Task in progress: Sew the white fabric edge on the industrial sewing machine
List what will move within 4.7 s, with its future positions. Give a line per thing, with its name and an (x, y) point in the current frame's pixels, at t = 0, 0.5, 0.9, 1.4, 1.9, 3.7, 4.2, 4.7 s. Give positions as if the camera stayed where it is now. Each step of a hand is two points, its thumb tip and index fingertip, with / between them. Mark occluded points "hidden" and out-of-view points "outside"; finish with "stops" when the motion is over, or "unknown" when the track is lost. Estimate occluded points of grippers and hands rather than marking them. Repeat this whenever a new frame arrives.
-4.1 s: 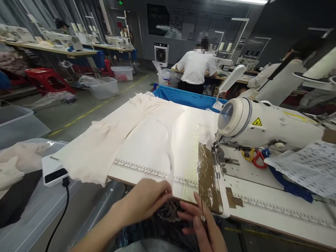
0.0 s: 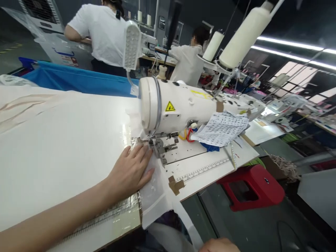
white fabric piece: (159, 193) (162, 185) (167, 185) (166, 187) (161, 184) (164, 189) (157, 189) (160, 192)
wooden-handled awl: hidden hidden hidden (188, 213) (177, 202) hidden (182, 199) (167, 185)
left hand: (154, 166)/(153, 150) (153, 167)/(154, 156) (154, 168)/(155, 157) (154, 168)/(154, 158) (149, 160)/(152, 156) (150, 164)/(152, 153) (146, 150)/(149, 151) (147, 146)/(148, 149)

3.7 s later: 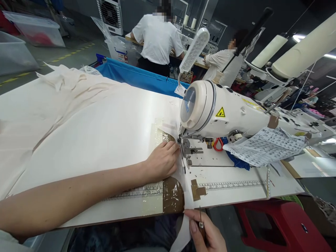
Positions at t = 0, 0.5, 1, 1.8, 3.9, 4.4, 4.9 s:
white fabric piece: (185, 189) (184, 188) (184, 191) (177, 163) (187, 209) (181, 210) (182, 208)
wooden-handled awl: hidden (221, 209) (195, 187) (184, 158) hidden hidden (202, 211)
left hand: (176, 161)/(179, 151) (174, 146)/(176, 149) (176, 144)/(176, 146) (179, 145)/(176, 146) (172, 158)/(181, 153) (172, 153)/(181, 150) (172, 149)/(179, 148)

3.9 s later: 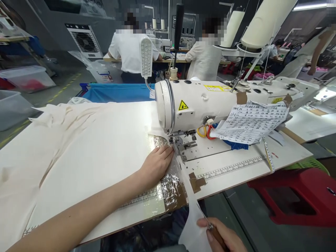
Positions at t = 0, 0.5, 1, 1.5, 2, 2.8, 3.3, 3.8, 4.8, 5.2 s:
white fabric piece: (190, 203) (183, 205) (182, 203) (189, 199) (182, 188) (177, 180) (172, 176) (165, 170) (168, 163) (168, 163)
wooden-handled awl: hidden hidden (199, 201) (214, 196) (199, 190) (190, 175) (186, 169) (161, 188) (179, 158) (178, 158)
left hand: (166, 159)/(174, 151) (164, 154)/(174, 149) (164, 150)/(172, 147) (165, 153)/(173, 150) (165, 152)/(173, 147) (167, 153)/(174, 152) (168, 153)/(173, 147) (168, 145)/(169, 148) (170, 143)/(169, 146) (171, 144)/(169, 146)

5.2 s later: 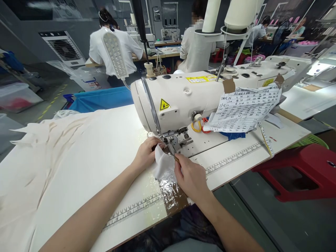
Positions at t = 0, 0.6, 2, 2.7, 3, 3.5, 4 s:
white fabric piece: (164, 165) (164, 166) (174, 182) (176, 187) (178, 187) (180, 182) (176, 176)
wooden-handled awl: (175, 158) (174, 158) (194, 199) (195, 197) (195, 192) (191, 178) (185, 170)
left hand: (165, 145)/(164, 147) (165, 145)/(164, 146) (162, 154)/(169, 153) (165, 162)/(170, 152) (166, 162)/(169, 150) (169, 168)/(171, 153) (168, 168)/(172, 155)
right hand: (178, 162)/(173, 155) (177, 162)/(173, 156) (191, 198)/(185, 191) (200, 201)/(190, 194) (200, 197)/(191, 193) (197, 184)/(190, 186) (188, 175)/(181, 172)

